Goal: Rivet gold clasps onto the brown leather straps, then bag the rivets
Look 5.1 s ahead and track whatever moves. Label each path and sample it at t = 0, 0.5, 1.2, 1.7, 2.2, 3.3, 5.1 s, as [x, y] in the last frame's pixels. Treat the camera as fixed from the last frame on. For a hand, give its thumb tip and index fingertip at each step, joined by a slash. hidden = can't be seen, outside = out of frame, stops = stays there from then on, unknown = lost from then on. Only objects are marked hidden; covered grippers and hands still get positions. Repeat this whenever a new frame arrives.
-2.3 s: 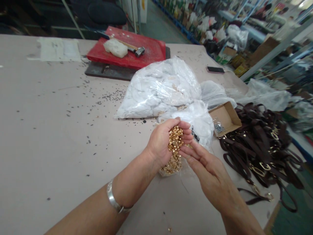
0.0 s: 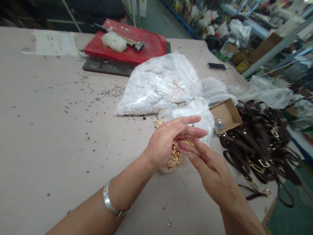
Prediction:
clear bag of gold rivet caps: [173, 163] [174, 162] [174, 163] [174, 156] [173, 158] [156, 122] [156, 122]
left hand: [186, 121]/[200, 120] [189, 124]/[205, 123] [194, 137]/[203, 117] [176, 126]/[180, 115] [170, 179]/[167, 141] outside unknown
right hand: [187, 150]/[180, 141] [188, 150]/[180, 142] [187, 150]/[180, 140] [191, 163]/[196, 138] [186, 166]/[181, 155] [174, 118]/[179, 107] outside

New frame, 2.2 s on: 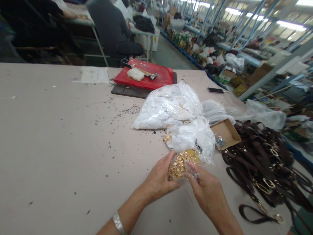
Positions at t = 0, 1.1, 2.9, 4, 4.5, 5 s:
clear bag of gold rivet caps: [180, 167] [165, 135] stops
left hand: [177, 185]/[175, 151] outside unknown
right hand: [191, 173]/[187, 164] [181, 132]/[185, 124] outside unknown

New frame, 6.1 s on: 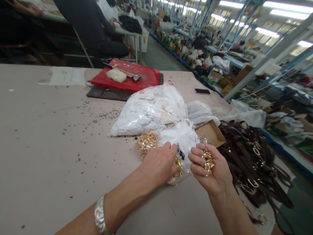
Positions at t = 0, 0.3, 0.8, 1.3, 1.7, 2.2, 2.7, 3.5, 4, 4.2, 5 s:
large handful of gold rivets: [208, 162] [203, 154] [196, 147] [186, 145] [190, 142] [189, 144] [186, 145] stops
left hand: [175, 165]/[174, 153] [172, 164]/[174, 165] [173, 170]/[180, 167] [173, 170]/[180, 167] [171, 161]/[176, 160] [165, 162]/[168, 164] [168, 163]/[170, 165] [166, 162]/[171, 163] [167, 161]/[169, 163] stops
right hand: [202, 144]/[205, 149] [198, 137]/[200, 142] [189, 129]/[192, 134] [182, 129]/[184, 133] [186, 129]/[188, 132] [186, 130]/[188, 134] [183, 130]/[185, 134] [180, 130]/[181, 134] [183, 130]/[183, 134] stops

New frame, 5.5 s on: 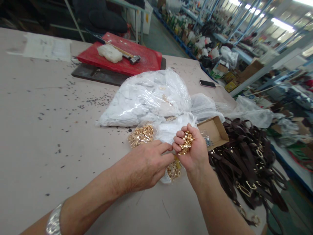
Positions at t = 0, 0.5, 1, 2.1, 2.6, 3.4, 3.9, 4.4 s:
right hand: [186, 124]/[186, 130] [186, 123]/[185, 130] [188, 125]/[185, 132] [189, 129]/[185, 139] [191, 129]/[181, 134] [196, 228]/[182, 209] outside unknown

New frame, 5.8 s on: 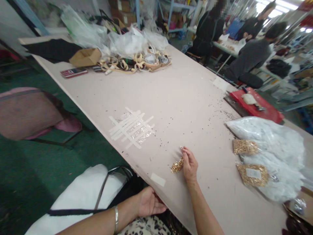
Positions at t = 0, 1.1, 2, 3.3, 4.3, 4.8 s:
small handful of gold rivets: [177, 166] [177, 166] [170, 176] [169, 187] [160, 196] [162, 194]
left hand: [163, 189]/[167, 197] [164, 188]/[170, 197] [167, 183]/[175, 200] [168, 183]/[175, 194] [168, 185]/[171, 194] [168, 183]/[173, 193]
right hand: [186, 155]/[182, 151] [183, 153]/[179, 150] [167, 164]/[163, 169] [184, 169]/[176, 169] [160, 184]/[155, 185] [173, 176]/[167, 175]

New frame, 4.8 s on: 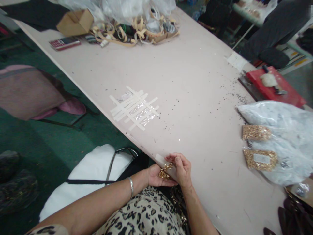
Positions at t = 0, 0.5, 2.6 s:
small handful of gold rivets: [165, 172] [163, 174] [214, 142]
left hand: [171, 163]/[176, 172] [171, 164]/[173, 172] [226, 117]/[229, 112]
right hand: [177, 157]/[171, 156] [180, 160]/[173, 159] [224, 133]/[217, 134]

